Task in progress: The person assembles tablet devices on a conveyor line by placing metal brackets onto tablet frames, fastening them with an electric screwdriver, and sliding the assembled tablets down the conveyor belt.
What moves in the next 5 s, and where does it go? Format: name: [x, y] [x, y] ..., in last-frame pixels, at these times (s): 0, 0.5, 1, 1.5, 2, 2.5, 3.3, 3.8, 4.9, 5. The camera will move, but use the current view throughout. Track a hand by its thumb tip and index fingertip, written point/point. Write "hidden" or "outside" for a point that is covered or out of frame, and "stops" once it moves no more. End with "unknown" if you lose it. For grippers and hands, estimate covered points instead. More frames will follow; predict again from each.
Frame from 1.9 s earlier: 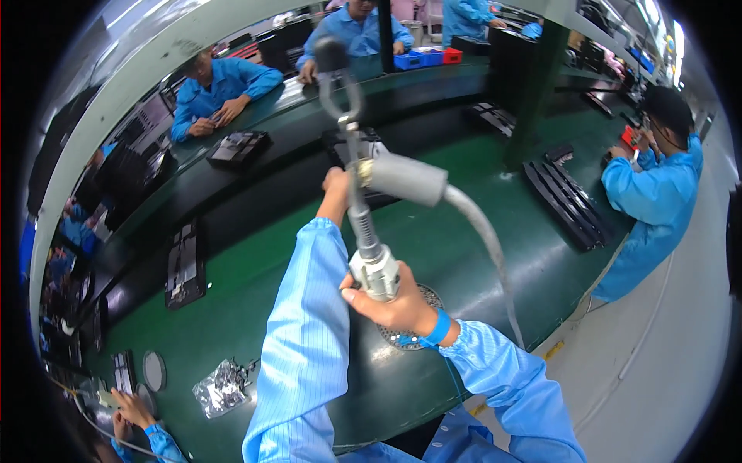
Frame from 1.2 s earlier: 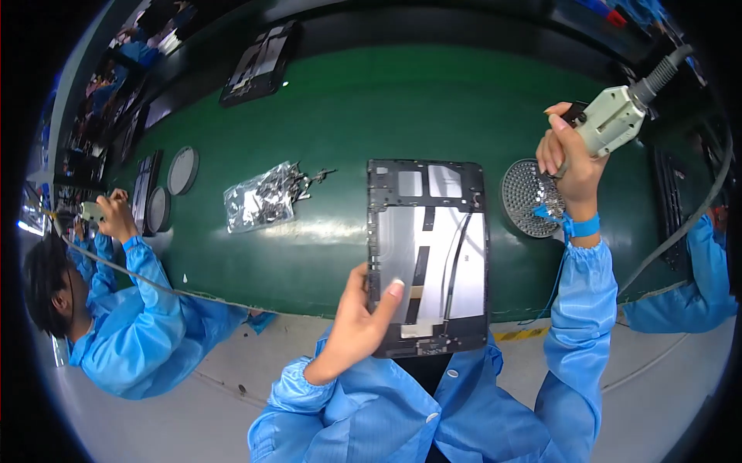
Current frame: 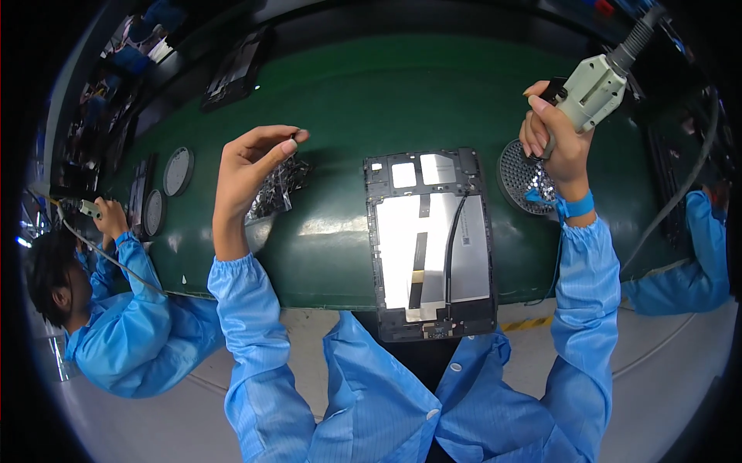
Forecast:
pale green electric screwdriver: [589, 95] [588, 95] [591, 97] [592, 98] [594, 94] [494, 83] [424, 109] [409, 104] [434, 95] [462, 77]
open black tablet frame: [429, 241] [429, 241] [429, 241] [429, 241] [429, 241] [429, 241] [429, 241] [429, 241] [429, 241] [462, 281]
small metal bracket: [297, 137] [350, 146] [355, 133] [372, 153] [376, 157] [401, 191] [405, 196] [403, 194] hidden hidden
left hand: [296, 146]/[298, 133] [345, 148]/[352, 142] [351, 148]/[354, 143] [366, 160]/[368, 156] [369, 161]/[372, 154] [394, 191]/[395, 191] [394, 200]/[403, 198] [392, 199]/[399, 200] [447, 371]/[440, 315] [454, 376]/[445, 319]
right hand: [536, 99]/[528, 92] [534, 103]/[526, 95] [535, 106]/[527, 98] [537, 102]/[524, 94] [535, 103]/[525, 93] [415, 116]/[405, 119] [394, 130]/[367, 135] [380, 121]/[362, 139] [360, 137]/[369, 137] [386, 118]/[388, 113]

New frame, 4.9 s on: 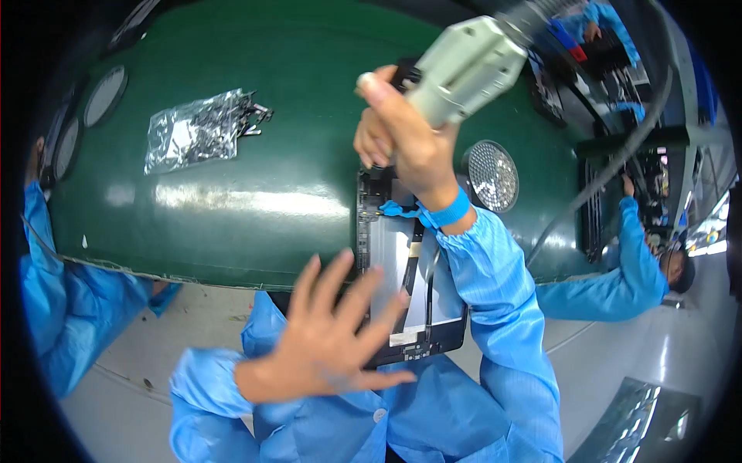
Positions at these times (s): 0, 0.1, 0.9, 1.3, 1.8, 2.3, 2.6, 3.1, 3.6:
pale green electric screwdriver: [464, 72] [498, 68] [555, 136] [552, 132] [556, 135] [545, 128] [546, 129] [551, 134] [555, 134]
open black tablet frame: [410, 266] [407, 263] [458, 25] outside stops
left hand: [398, 356]/[399, 296] [397, 361]/[396, 301] [392, 40]/[393, 21] [392, 46]/[399, 21] [372, 114]/[390, 104] [373, 121]/[394, 112] [375, 128]/[395, 116] [375, 125]/[397, 117] [378, 132]/[395, 120]
right hand: [368, 84]/[370, 88] [412, 74]/[405, 71] [520, 132]/[510, 131] [516, 128]/[507, 129] [517, 129]/[508, 128] [504, 126]/[499, 127] [508, 126]/[498, 128] [510, 128]/[500, 121] [515, 128]/[507, 128]

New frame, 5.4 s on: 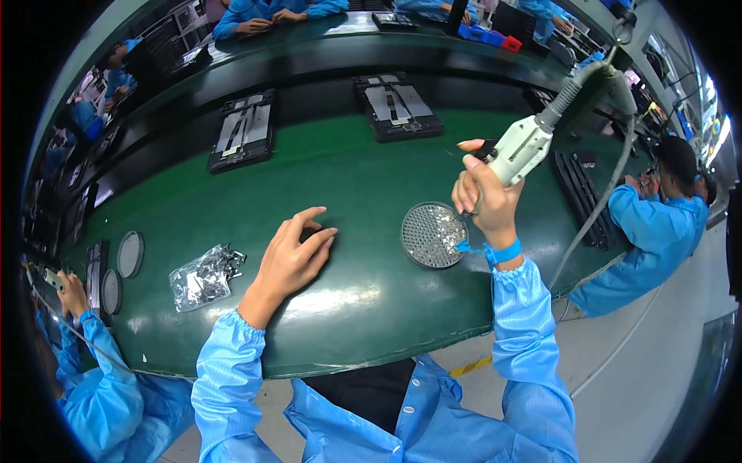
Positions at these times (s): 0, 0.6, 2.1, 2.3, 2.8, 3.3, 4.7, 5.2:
pale green electric screwdriver: [518, 152] [435, 159] [489, 153] [493, 154] [486, 156] [487, 156] [449, 168] [335, 205]
open black tablet frame: [397, 106] [397, 106] [321, 216] [351, 310] [358, 335] stops
small metal bracket: hidden hidden hidden hidden [249, 249] [266, 230] [325, 266] [328, 271]
left hand: [328, 244]/[332, 231] [332, 249]/[336, 237] [301, 250]/[296, 245] [334, 352]/[325, 340] [255, 259]/[240, 255] [261, 228]/[262, 217] [319, 265]/[323, 265] [320, 275]/[328, 272]
right hand: [471, 159]/[465, 147] [390, 179]/[384, 169] [446, 167]/[442, 159] [447, 167]/[441, 158] [442, 171]/[435, 161] [441, 173]/[435, 161] [398, 192]/[385, 182] [304, 229]/[292, 223]

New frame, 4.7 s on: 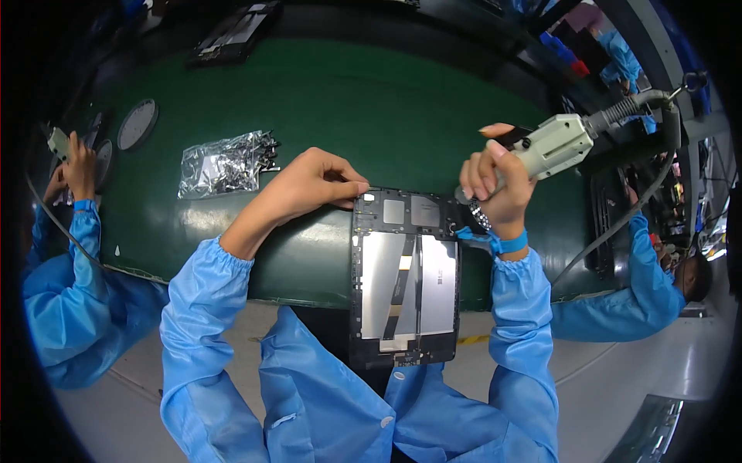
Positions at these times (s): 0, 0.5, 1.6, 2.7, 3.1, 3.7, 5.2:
pale green electric screwdriver: [551, 147] [449, 128] [438, 126] [426, 115] [420, 113] [510, 108] [533, 156]
open black tablet frame: [405, 278] [405, 278] [405, 278] [405, 278] [405, 278] [393, 251] [343, 47]
left hand: [367, 185]/[367, 187] [363, 197]/[369, 196] [363, 195]/[367, 197] [364, 195]/[363, 202] [333, 166]/[336, 166] [381, 337]/[374, 283] [357, 163]/[368, 154]
right hand: [497, 144]/[484, 130] [392, 139]/[375, 129] [389, 138]/[365, 123] [371, 122]/[369, 149] [347, 136]/[351, 142] [447, 113]/[437, 106] [490, 155]/[481, 150]

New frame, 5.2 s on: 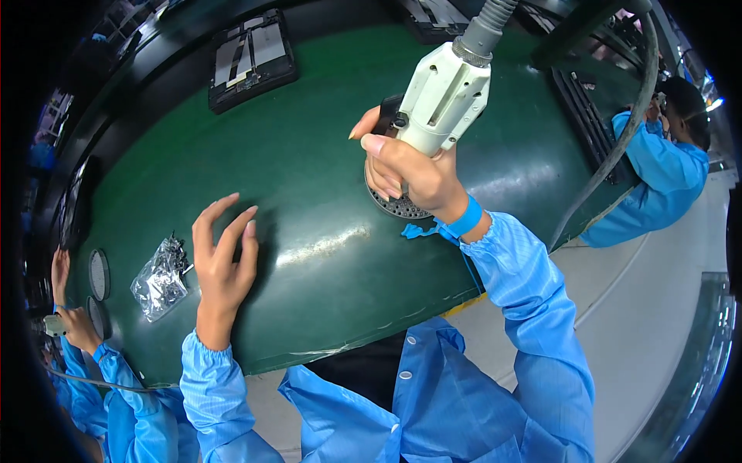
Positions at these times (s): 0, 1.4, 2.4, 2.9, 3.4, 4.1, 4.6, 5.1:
pale green electric screwdriver: [443, 100] [429, 97] [495, 101] [500, 117] [504, 130] [475, 129] [499, 127] [521, 126]
clear plastic bag: [159, 280] [159, 280] [120, 307] [128, 315] [100, 323] hidden hidden hidden
pile of small metal brackets: [169, 265] [169, 265] [169, 265] [169, 265] [169, 265] [169, 265] [169, 265] [199, 281]
left hand: [246, 225]/[250, 211] [129, 305]/[121, 311] [100, 320]/[99, 325] [109, 318]/[104, 320] unknown
right hand: [370, 140]/[358, 136] [357, 145]/[346, 124] [426, 127]/[398, 103] unknown

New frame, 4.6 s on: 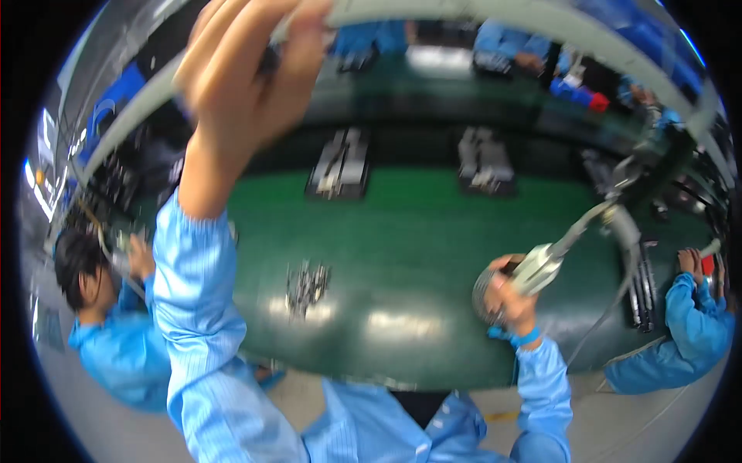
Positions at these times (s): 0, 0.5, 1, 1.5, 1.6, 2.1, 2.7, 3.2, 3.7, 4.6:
pale green electric screwdriver: [536, 270] [544, 271] [541, 275] [545, 272] [541, 270] [545, 272] [560, 260] [553, 261] stops
open black tablet frame: [485, 160] [485, 160] [485, 160] [485, 160] [485, 160] [452, 158] [403, 320] stops
small metal bracket: hidden hidden hidden hidden hidden hidden hidden [287, 283] [274, 280] [272, 292]
left hand: [311, 35]/[296, 5] [336, 325]/[299, 268] [328, 306]/[322, 285] [440, 176]/[414, 163] [443, 166]/[402, 161] [441, 153]/[423, 161] [367, 330]/[357, 323] [296, 287]/[286, 291] [278, 278]/[275, 278] [275, 298]/[271, 292]
right hand: [497, 280]/[498, 266] [505, 280]/[499, 265] [502, 283]/[498, 268] [507, 282]/[506, 266] [502, 279]/[502, 265] [509, 278]/[509, 265] [526, 264]/[519, 250] [520, 266]/[513, 251] stops

